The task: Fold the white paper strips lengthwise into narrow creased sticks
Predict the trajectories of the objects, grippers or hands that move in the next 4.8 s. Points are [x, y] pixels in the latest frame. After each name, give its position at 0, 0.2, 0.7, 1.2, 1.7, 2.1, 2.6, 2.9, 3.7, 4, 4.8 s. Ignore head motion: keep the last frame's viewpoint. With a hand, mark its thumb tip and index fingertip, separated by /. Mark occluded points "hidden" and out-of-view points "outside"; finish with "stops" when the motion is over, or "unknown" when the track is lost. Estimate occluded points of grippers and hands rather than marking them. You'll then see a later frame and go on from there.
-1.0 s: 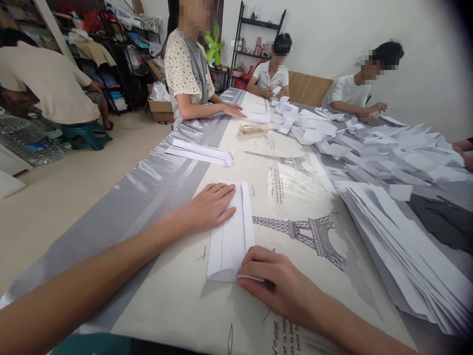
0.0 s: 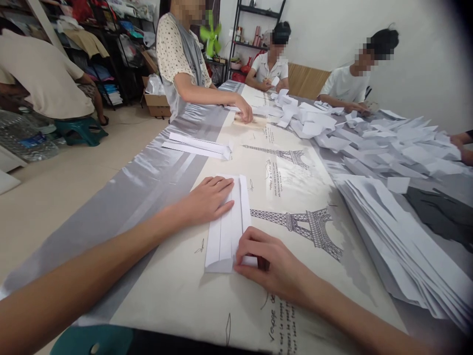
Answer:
left hand: [233, 202]/[236, 187] [233, 203]/[235, 187] [235, 203]/[237, 207] [238, 256]/[238, 219] [237, 257]/[244, 223] [236, 256]/[250, 235] [235, 256]/[251, 234] [236, 256]/[252, 234] [237, 257]/[251, 234] [237, 257]/[251, 234] [232, 256]/[252, 234]
right hand: [239, 267]/[240, 269] [237, 268]/[235, 271] [236, 269]/[234, 270] [237, 269]/[245, 254] [251, 260]/[259, 266] [254, 265]/[264, 276] [259, 265]/[266, 276] [261, 264]/[259, 266] [255, 304]/[240, 280] [254, 304]/[236, 277] [250, 284]/[235, 279]

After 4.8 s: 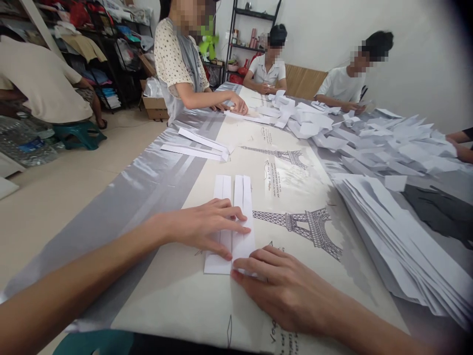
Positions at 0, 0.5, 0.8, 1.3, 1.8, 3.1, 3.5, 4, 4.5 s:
folded white paper strip: [243, 223] [238, 223] [240, 225] [267, 207] [256, 198] [267, 213] [270, 213] [241, 171] [189, 154]
left hand: [232, 258]/[252, 235] [235, 260]/[250, 235] [234, 259]/[249, 234] [247, 245]/[255, 240] [236, 230]/[244, 226] [255, 247]/[255, 241] [255, 253]/[251, 250] [210, 193]/[235, 187] [200, 176]/[199, 172]
right hand: [250, 285]/[236, 281] [254, 278]/[238, 279] [256, 277]/[244, 275] [273, 252]/[263, 257] [297, 241]/[292, 253] [279, 255]/[268, 265] [278, 254]/[265, 263] [297, 233]/[282, 228] [387, 216]/[384, 212]

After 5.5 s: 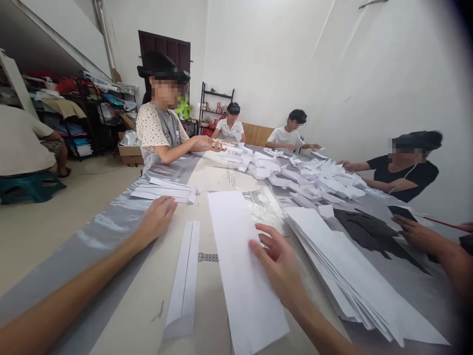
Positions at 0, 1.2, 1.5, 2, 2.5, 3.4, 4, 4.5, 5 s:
white paper sheet: [242, 266] [221, 279] [224, 275] [223, 273] [223, 282] [225, 290] [222, 284] [225, 278] [216, 246]
left hand: [176, 204]/[177, 203] [209, 247]/[190, 271] [201, 235]/[194, 254] [208, 242]/[190, 262] [213, 251]/[191, 271] [201, 253]/[203, 246] [211, 247]/[203, 265] [212, 246]/[209, 262] [194, 245]/[207, 233]
right hand: [252, 240]/[252, 231] [223, 265]/[218, 267] [226, 263]/[224, 267] [237, 245]/[234, 272] [230, 251]/[236, 275] [228, 258]/[229, 245] [228, 251]/[218, 251] [230, 262]/[220, 256] [254, 252]/[239, 248]

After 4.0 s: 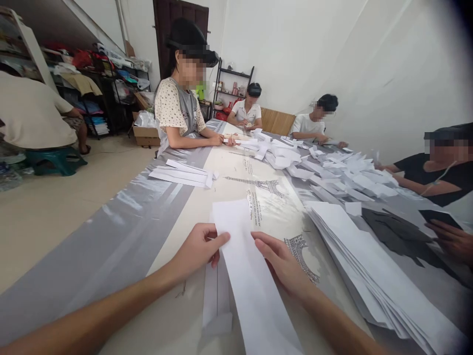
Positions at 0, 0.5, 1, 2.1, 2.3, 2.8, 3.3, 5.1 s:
folded white paper strip with curled end: [217, 281] [217, 281] [217, 281] [217, 281] [217, 281] [217, 281] [214, 277] [185, 266]
white paper sheet: [246, 271] [250, 266] [237, 233] [241, 242] [238, 240] [243, 242] [246, 242] [255, 269]
left hand: [234, 233]/[224, 251] [237, 233]/[232, 249] [216, 230]/[231, 219] [212, 221]/[207, 218] [213, 223]/[207, 217] [214, 217]/[208, 214] [225, 241]/[221, 234] [208, 227]/[196, 227]
right hand: [254, 240]/[240, 238] [256, 251]/[243, 243] [276, 243]/[260, 237] [268, 248]/[272, 256] [270, 248]/[279, 262] [271, 250]/[277, 260] [272, 250]/[280, 258] [249, 268]/[237, 244]

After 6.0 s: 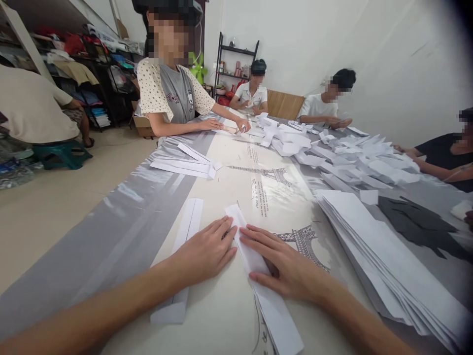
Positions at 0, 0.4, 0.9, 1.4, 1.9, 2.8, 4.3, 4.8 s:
left hand: [236, 248]/[239, 229] [236, 248]/[238, 230] [234, 248]/[230, 225] [234, 248]/[232, 224] [233, 247]/[230, 225] [233, 246]/[229, 225] [224, 240]/[223, 241] [229, 238]/[228, 234]
right hand: [253, 277]/[240, 239] [252, 277]/[239, 237] [251, 279]/[238, 237] [251, 280]/[238, 238] [251, 282]/[238, 239] [252, 284]/[236, 243] stops

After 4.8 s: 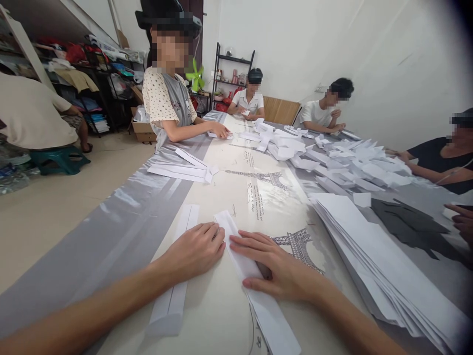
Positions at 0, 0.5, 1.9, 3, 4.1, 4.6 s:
white paper sheet: [249, 271] [249, 272] [228, 248] [230, 249] stops
left hand: [224, 243]/[224, 239] [223, 243]/[218, 236] [216, 231]/[205, 223] [225, 240]/[208, 225] [225, 240]/[215, 210] [224, 241]/[220, 216]
right hand: [245, 291]/[230, 246] [246, 291]/[230, 246] [244, 284]/[226, 260] [248, 277]/[228, 266] [237, 261]/[221, 243] [238, 259]/[221, 244]

